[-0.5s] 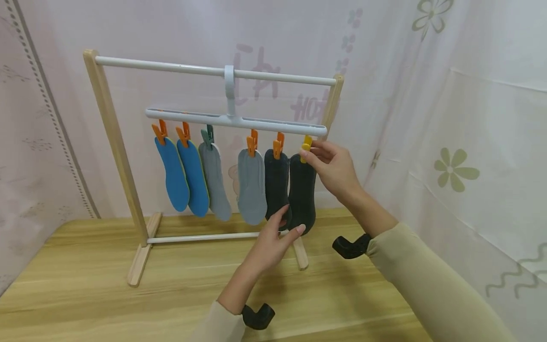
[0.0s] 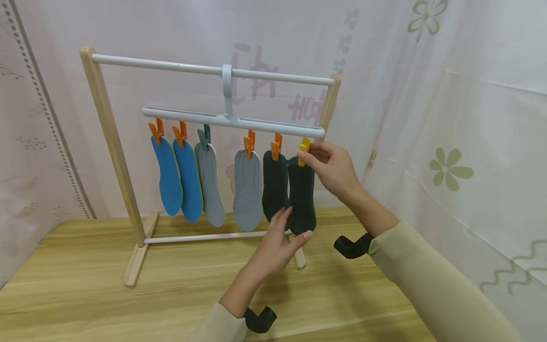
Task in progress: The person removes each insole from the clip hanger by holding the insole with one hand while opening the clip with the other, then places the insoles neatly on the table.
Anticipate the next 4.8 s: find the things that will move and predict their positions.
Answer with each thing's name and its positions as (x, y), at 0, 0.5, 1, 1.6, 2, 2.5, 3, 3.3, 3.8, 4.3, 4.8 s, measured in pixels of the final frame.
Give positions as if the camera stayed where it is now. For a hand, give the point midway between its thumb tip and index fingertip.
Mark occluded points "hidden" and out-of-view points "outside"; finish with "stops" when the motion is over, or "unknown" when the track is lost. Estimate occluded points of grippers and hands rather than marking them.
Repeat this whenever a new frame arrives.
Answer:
dark gray insole: (301, 195) (300, 194) (299, 198) (300, 204) (301, 202) (298, 207) (295, 209) (297, 215) (299, 217) (302, 221) (308, 229)
left hand: (310, 218) (304, 217) (298, 213) (289, 211) (295, 212) (302, 214) (302, 230) (304, 240) (309, 252) (313, 256) (319, 264)

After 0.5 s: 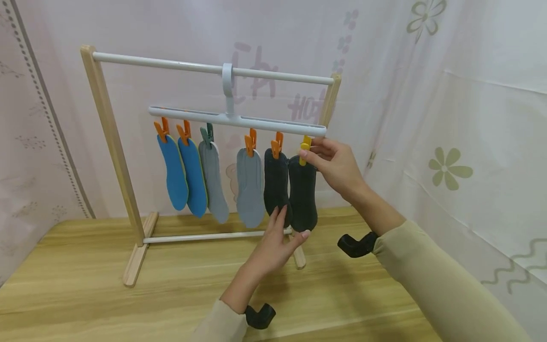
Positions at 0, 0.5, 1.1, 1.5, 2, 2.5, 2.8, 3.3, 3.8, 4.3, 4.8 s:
dark gray insole: (303, 194) (302, 198) (302, 203) (303, 201) (300, 207) (297, 209) (299, 214) (300, 216) (302, 220) (308, 229) (307, 238)
left hand: (306, 217) (300, 212) (291, 211) (297, 212) (304, 213) (304, 230) (306, 240) (310, 252) (314, 256) (320, 264) (316, 253)

